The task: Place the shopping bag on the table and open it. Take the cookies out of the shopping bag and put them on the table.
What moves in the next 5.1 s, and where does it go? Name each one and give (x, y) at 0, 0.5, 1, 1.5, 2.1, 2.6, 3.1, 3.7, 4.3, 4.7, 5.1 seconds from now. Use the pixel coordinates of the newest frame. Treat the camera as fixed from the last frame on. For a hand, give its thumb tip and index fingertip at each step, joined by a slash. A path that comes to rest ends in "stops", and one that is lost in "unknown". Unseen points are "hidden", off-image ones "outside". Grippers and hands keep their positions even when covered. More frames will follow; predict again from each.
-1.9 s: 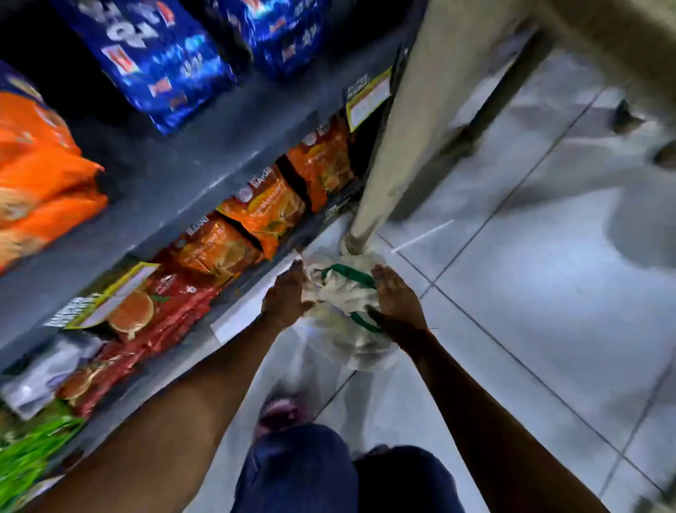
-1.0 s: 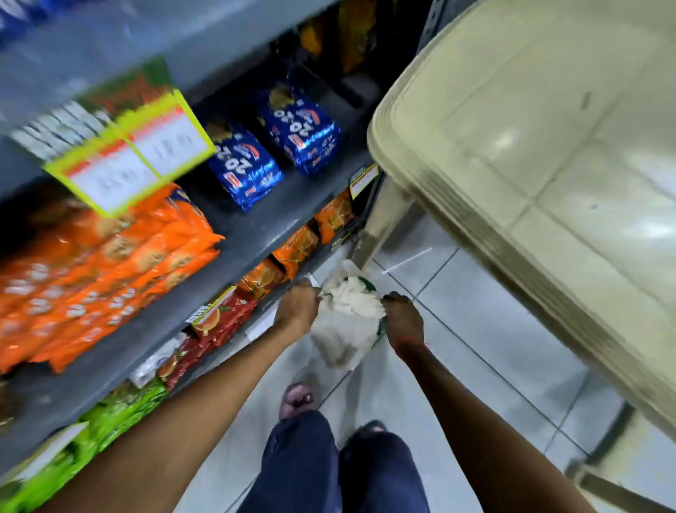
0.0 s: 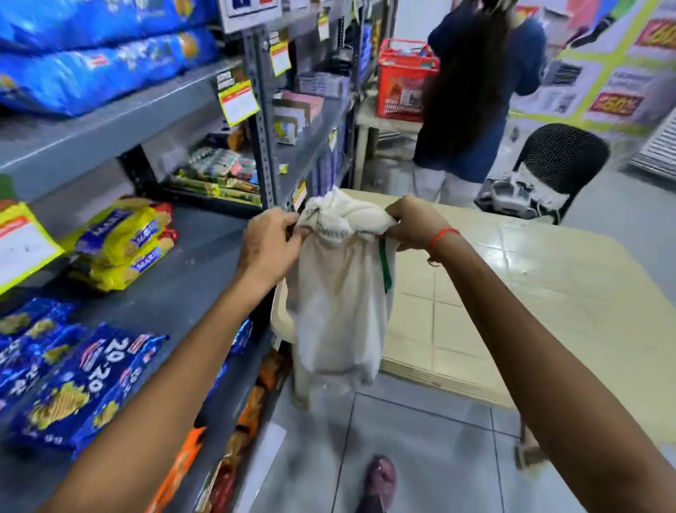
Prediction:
white cloth shopping bag with green handles: (338, 291) (408, 235) (372, 240) (347, 272) (352, 270) (351, 277) (356, 276) (355, 285) (359, 287) (359, 280) (359, 280)
yellow Marie biscuit pack: hidden hidden hidden hidden hidden hidden (336, 257) (336, 257) (334, 262) (327, 262) (386, 251)
left hand: (312, 221)/(299, 233) (373, 190)/(371, 193) (342, 195)/(342, 197) (339, 255)/(336, 244) (345, 239)/(332, 227) (345, 250)/(344, 236) (336, 270)/(325, 263) (309, 287)/(310, 245) (313, 240)/(315, 233) (331, 254)/(325, 273) (385, 249)/(388, 257)
right hand: (388, 228)/(390, 229) (437, 197)/(431, 197) (402, 214)/(398, 212) (363, 269)/(363, 255) (381, 252)/(374, 237) (367, 242)/(359, 237) (390, 253)/(389, 240) (378, 283)/(382, 265) (345, 268)/(351, 259) (333, 256)/(349, 260) (389, 237)/(402, 261)

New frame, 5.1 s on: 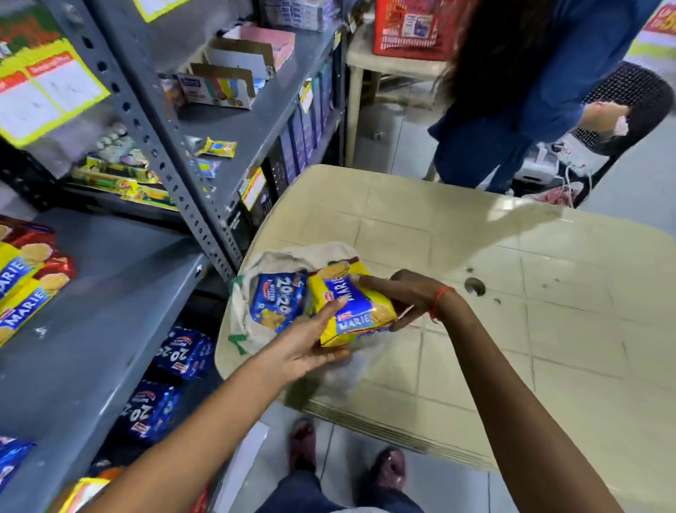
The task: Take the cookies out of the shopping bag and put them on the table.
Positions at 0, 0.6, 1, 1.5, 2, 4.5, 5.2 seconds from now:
yellow Marie biscuit pack: (350, 301) (451, 305) stops
yellow Marie biscuit pack: (331, 316) (331, 316) (331, 316) (340, 295) (350, 299) (533, 326) (533, 326)
blue 20-20 cookie pack: (278, 299) (278, 299) (278, 299) (278, 299) (278, 299) (283, 317) (370, 302)
left hand: (347, 302)/(352, 313) (463, 318)/(442, 312) (325, 282)/(326, 277) (346, 310)/(334, 299) (345, 311)/(340, 296) (286, 329)/(259, 316) (354, 282)/(353, 290)
right hand: (354, 282)/(373, 310) (455, 316)/(459, 307) (350, 283)/(341, 287) (347, 304)/(354, 293) (354, 311)/(363, 302) (288, 329)/(296, 332) (380, 283)/(386, 301)

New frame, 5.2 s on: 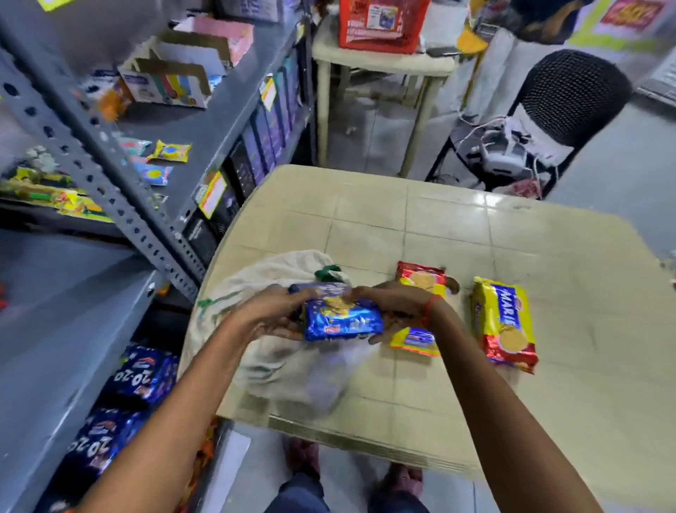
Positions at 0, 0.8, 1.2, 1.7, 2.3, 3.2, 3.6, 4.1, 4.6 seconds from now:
white cloth shopping bag with green handles: (285, 338) (285, 338) (285, 338) (295, 333) (313, 349) (258, 324) (266, 318) stops
blue 20-20 cookie pack: (338, 312) (577, 340) stops
blue 20-20 cookie pack: hidden hidden hidden hidden (357, 352) (285, 324) (277, 317) (285, 306) (420, 394)
left hand: (318, 294)/(318, 302) (602, 361)/(584, 323) (510, 311)/(516, 305) (291, 318)/(294, 321) (354, 363)/(339, 357) (288, 296)/(282, 294) (276, 264)/(268, 276) (287, 281)/(274, 301) (408, 395)/(407, 382)
right hand: (345, 293)/(353, 312) (603, 351)/(594, 340) (520, 311)/(519, 305) (304, 304)/(301, 305) (361, 374)/(371, 354) (296, 327)/(312, 312) (284, 327)/(302, 301) (296, 329)/(308, 302) (433, 379)/(431, 374)

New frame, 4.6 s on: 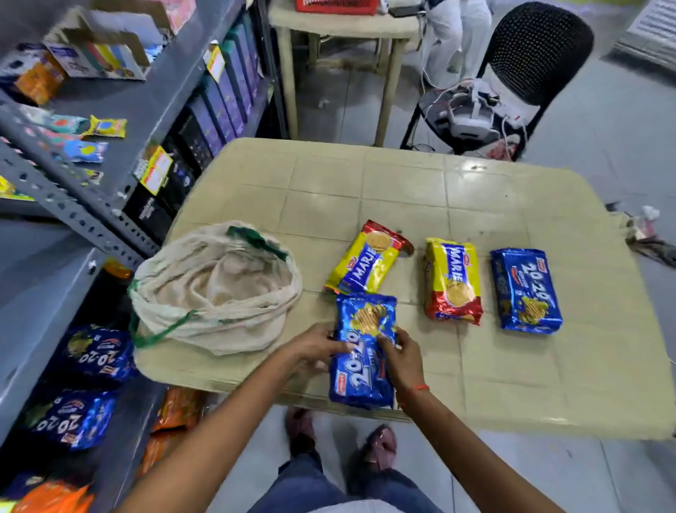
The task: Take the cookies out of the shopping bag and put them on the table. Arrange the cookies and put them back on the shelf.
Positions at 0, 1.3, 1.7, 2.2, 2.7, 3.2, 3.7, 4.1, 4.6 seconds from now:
yellow Marie biscuit pack: (367, 261) (442, 246) (463, 270) stops
blue 20-20 cookie pack: (525, 290) (525, 290) (525, 290) (527, 290) (442, 255) (379, 352) (377, 353) (318, 323) (61, 388)
blue 20-20 cookie pack: (364, 350) (379, 356) (379, 356) (379, 356) (379, 356) hidden hidden hidden (52, 471)
left hand: (351, 351)/(354, 341) (438, 262)/(425, 257) (476, 278)/(461, 256) (527, 307)/(514, 285) (425, 288)/(423, 254) (365, 383)/(354, 352) (407, 315)/(380, 317) (288, 291)/(285, 303) outside
right hand: (378, 336)/(377, 331) (454, 250)/(464, 255) (503, 275)/(506, 277) (538, 310)/(541, 309) (451, 288)/(471, 278) (383, 379)/(404, 368) (378, 377)/(387, 400) (335, 328)/(339, 340) (26, 378)/(41, 394)

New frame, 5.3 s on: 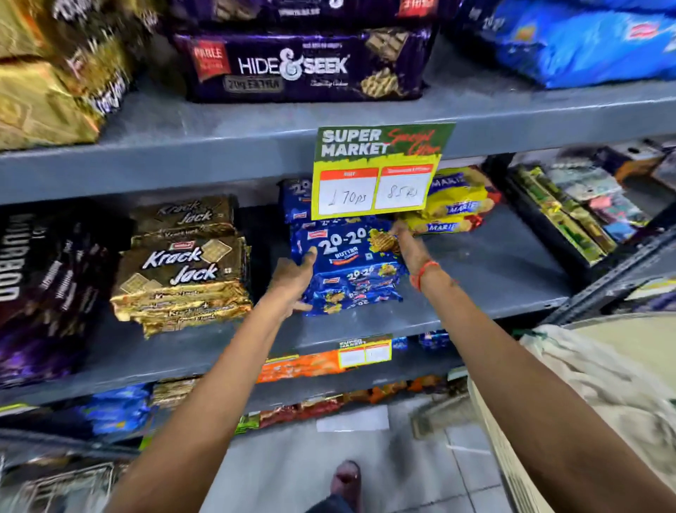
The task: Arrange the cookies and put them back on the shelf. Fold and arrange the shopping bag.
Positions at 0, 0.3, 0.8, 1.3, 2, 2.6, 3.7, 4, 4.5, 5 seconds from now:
white cloth shopping bag with green handles: (602, 391) (602, 391) (602, 391) (602, 391) (602, 391) (602, 391) (602, 391) (603, 427) (619, 430) outside
yellow Marie biscuit pack: outside outside outside outside outside (516, 258) (492, 237) stops
yellow Marie biscuit pack: hidden hidden hidden outside outside (508, 305) (479, 284) stops
left hand: (315, 248)/(300, 259) (347, 257)/(298, 246) outside outside outside (490, 241)/(486, 261) (611, 395)/(608, 402) (598, 370)/(590, 351) (631, 390)/(639, 376) (658, 314)/(643, 323)
right hand: (391, 226)/(382, 242) (418, 232)/(412, 247) outside outside outside (558, 243)/(546, 269) outside (648, 500)/outside outside outside

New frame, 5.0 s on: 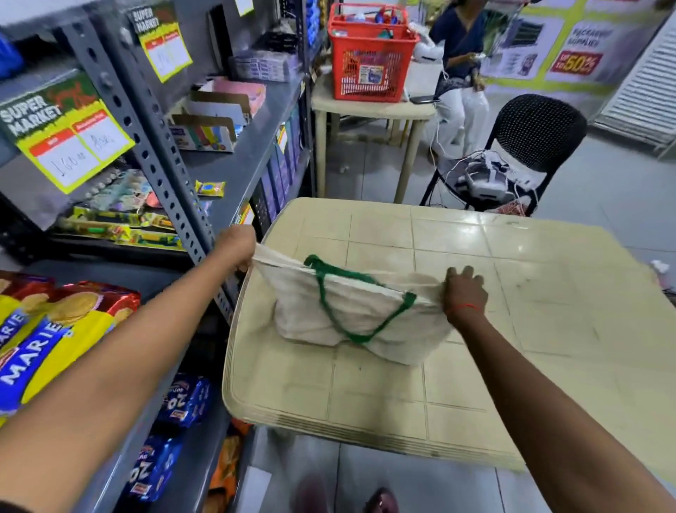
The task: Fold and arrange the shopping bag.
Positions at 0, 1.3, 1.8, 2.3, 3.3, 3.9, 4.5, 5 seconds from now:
white cloth shopping bag with green handles: (354, 309) (393, 181) (373, 250) (376, 311) (371, 302) (383, 313) (367, 338) (365, 311)
left hand: (245, 251)/(247, 263) (205, 64)/(219, 37) (205, 242)/(227, 260) (260, 287)/(272, 296) (352, 362)/(330, 334) (285, 392)/(299, 375) (329, 393)/(314, 391) (355, 280)/(340, 254)
right hand: (461, 284)/(460, 274) (574, 126)/(577, 93) unknown

